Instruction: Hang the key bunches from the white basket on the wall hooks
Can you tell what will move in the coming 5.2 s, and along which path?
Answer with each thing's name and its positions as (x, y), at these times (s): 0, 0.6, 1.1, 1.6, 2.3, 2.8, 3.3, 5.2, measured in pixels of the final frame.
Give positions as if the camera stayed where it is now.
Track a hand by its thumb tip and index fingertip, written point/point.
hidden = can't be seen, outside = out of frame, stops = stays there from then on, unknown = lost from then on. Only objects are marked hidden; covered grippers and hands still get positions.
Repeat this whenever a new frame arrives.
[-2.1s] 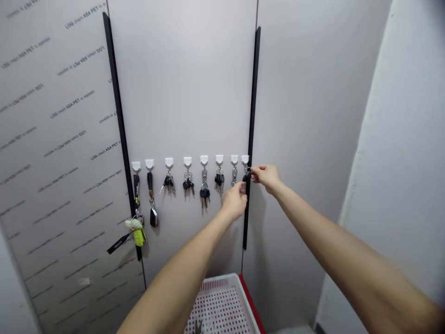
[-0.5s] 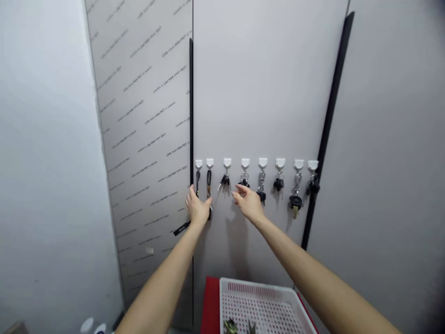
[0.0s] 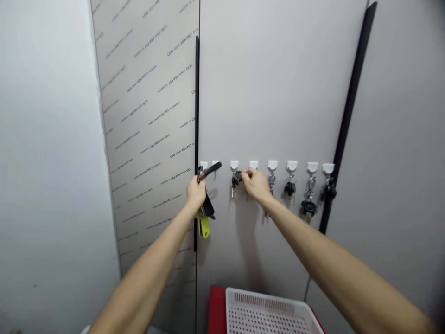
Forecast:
key bunch with neon yellow tag and black strap: (203, 219) (194, 200) (196, 199) outside (216, 320) outside outside outside
black car key fob with braided strap: (208, 197) (197, 185) (197, 181) (270, 321) (282, 296) (286, 271) (266, 320) hidden
small bunch of black-headed keys: (236, 180) (243, 245) outside outside outside outside hidden hidden
small bunch of round black-headed keys: (252, 190) (252, 190) (252, 190) (252, 190) (255, 180) (256, 175) (277, 325) hidden
black keys on a silver clip: (271, 186) (271, 186) (271, 186) (276, 196) (268, 192) (275, 178) (282, 307) hidden
small bunch of black and silver keys: (290, 188) (290, 188) (290, 188) (290, 188) (290, 188) (290, 188) (290, 188) (304, 174)
black and brass keys on a silver clip: (309, 204) (309, 204) (309, 204) (309, 204) (309, 204) (309, 204) (309, 204) (322, 204)
bunch of dark keys on a ring: (328, 191) (328, 191) (328, 191) (328, 191) (328, 191) (328, 191) (328, 191) (366, 240)
left hand: (203, 183)/(206, 182) (195, 164)/(196, 163) (198, 161)/(200, 163) (264, 306)/(269, 299) (281, 313)/(294, 305) (283, 277)/(294, 268) outside (301, 163)/(302, 171)
right hand: (243, 174)/(241, 177) (242, 231)/(242, 237) (272, 306)/(269, 312) (278, 184)/(275, 187) (260, 172)/(257, 176) (259, 164)/(262, 170) (278, 295)/(280, 305) (329, 208)/(329, 215)

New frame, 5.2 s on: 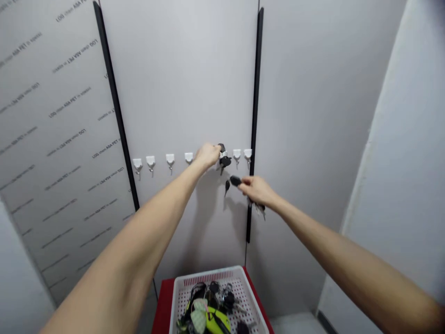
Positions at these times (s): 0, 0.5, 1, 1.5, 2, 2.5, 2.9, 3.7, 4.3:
key bunch with neon yellow tag and black strap: (207, 318) (207, 318) (207, 318) (204, 324) (205, 311) (195, 279) (174, 267) (187, 266) (167, 257)
small bunch of black and silver keys: (224, 160) (206, 296) hidden hidden hidden hidden hidden hidden hidden
black and brass keys on a silver clip: (238, 183) (224, 293) hidden hidden hidden hidden hidden hidden hidden
left hand: (218, 150)/(220, 157) (207, 297)/(204, 308) (174, 202)/(179, 234) (197, 297)/(198, 292) (196, 294)/(196, 297) (184, 258)/(181, 264) (168, 247)/(165, 252) (165, 271)/(170, 278) (160, 249)/(165, 243)
right hand: (240, 186)/(241, 191) (230, 282)/(230, 288) (210, 202)/(206, 232) (195, 300)/(204, 309) (211, 308)/(211, 310) (198, 271)/(203, 271) (196, 255)/(198, 255) (191, 241)/(190, 249) (168, 249)/(170, 260)

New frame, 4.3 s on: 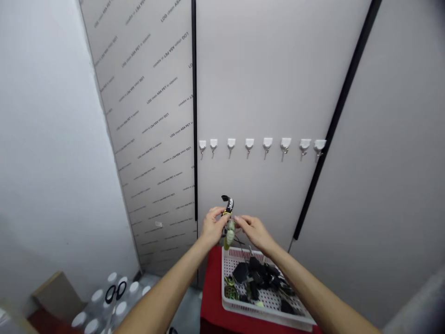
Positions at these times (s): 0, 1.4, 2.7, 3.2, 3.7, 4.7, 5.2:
key bunch with neon yellow tag and black strap: (228, 225) (204, 193) stops
black car key fob with braided strap: (241, 272) (241, 272) (242, 262) (248, 266) (258, 285) (218, 189) (215, 186)
left hand: (229, 216)/(232, 212) (201, 172)/(202, 169) (247, 271)/(241, 263) (258, 270)/(259, 265) (251, 266)/(254, 277) (218, 174)/(220, 177) (215, 170)/(217, 171)
right hand: (236, 217)/(235, 227) (200, 168)/(204, 172) (258, 277)/(259, 278) (264, 257)/(250, 263) (256, 277)/(259, 278) (216, 167)/(215, 166) (212, 160)/(213, 163)

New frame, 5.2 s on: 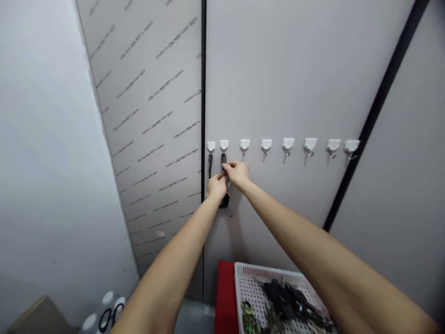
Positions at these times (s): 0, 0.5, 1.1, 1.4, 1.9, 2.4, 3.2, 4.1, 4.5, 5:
black keys on a silver clip: hidden hidden hidden hidden hidden hidden (273, 291) (264, 269) (262, 297) (254, 297)
left hand: (226, 175)/(228, 176) (248, 262)/(252, 256) (279, 307)/(284, 308) (270, 286)/(273, 288) (263, 282)/(263, 282) (263, 284)/(266, 281) (278, 282)/(276, 272) (267, 257)/(270, 253) (247, 274)/(252, 271) (242, 285)/(249, 282)
right hand: (223, 163)/(223, 166) (278, 277)/(272, 275) (298, 316)/(287, 307) (310, 302)/(301, 297) (334, 330)/(316, 315) (347, 324)/(327, 315) (282, 273)/(276, 266) (275, 245)/(268, 239) (288, 307)/(278, 301) (258, 308)/(254, 298)

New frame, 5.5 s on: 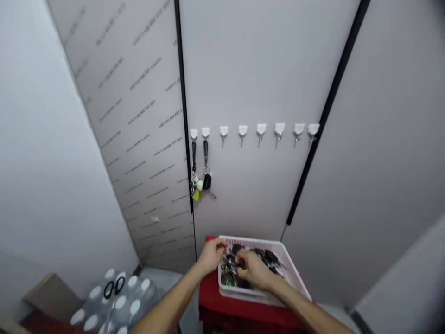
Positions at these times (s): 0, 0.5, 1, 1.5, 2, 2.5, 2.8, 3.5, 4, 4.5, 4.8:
black keys on a silver clip: (233, 262) (228, 173) (223, 163) stops
black and brass keys on a silver clip: hidden hidden hidden hidden (270, 263) (257, 253) (250, 252) (244, 175) (241, 163) stops
left hand: (222, 251)/(229, 247) (225, 172)/(224, 169) (221, 170)/(218, 163) (244, 263)/(250, 255) (248, 266)/(253, 258) (250, 254)/(253, 253) (243, 238)/(245, 243) (241, 181)/(238, 172) (238, 172)/(237, 164) (241, 255)/(245, 250) (237, 257)/(241, 248)
right hand: (238, 268)/(235, 266) (226, 158)/(229, 157) (224, 154)/(227, 152) (272, 264)/(265, 261) (268, 248)/(264, 249) (260, 238)/(256, 238) (258, 245)/(252, 242) (244, 161)/(240, 167) (241, 148)/(239, 154) (264, 254)/(258, 252) (265, 264)/(259, 258)

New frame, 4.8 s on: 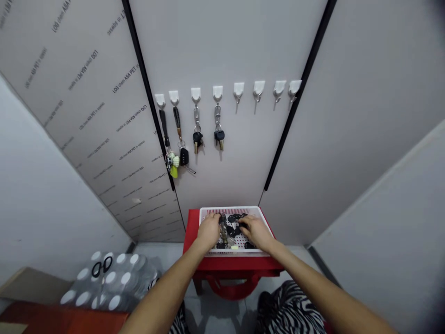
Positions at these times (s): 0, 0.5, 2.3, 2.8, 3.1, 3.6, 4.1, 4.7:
small bunch of black and silver keys: hidden hidden hidden hidden hidden (231, 214) (242, 179) (258, 106)
bunch of dark keys on a ring: hidden (241, 220) (239, 117) stops
left hand: (217, 225)/(221, 217) (218, 223)/(221, 218) (224, 168)/(224, 159) (227, 217)/(230, 210) (224, 224)/(226, 219) (228, 209)/(231, 209) (236, 182)/(238, 180) (254, 119)/(257, 105)
right hand: (242, 227)/(238, 223) (242, 219)/(241, 219) (244, 140)/(233, 135) unknown

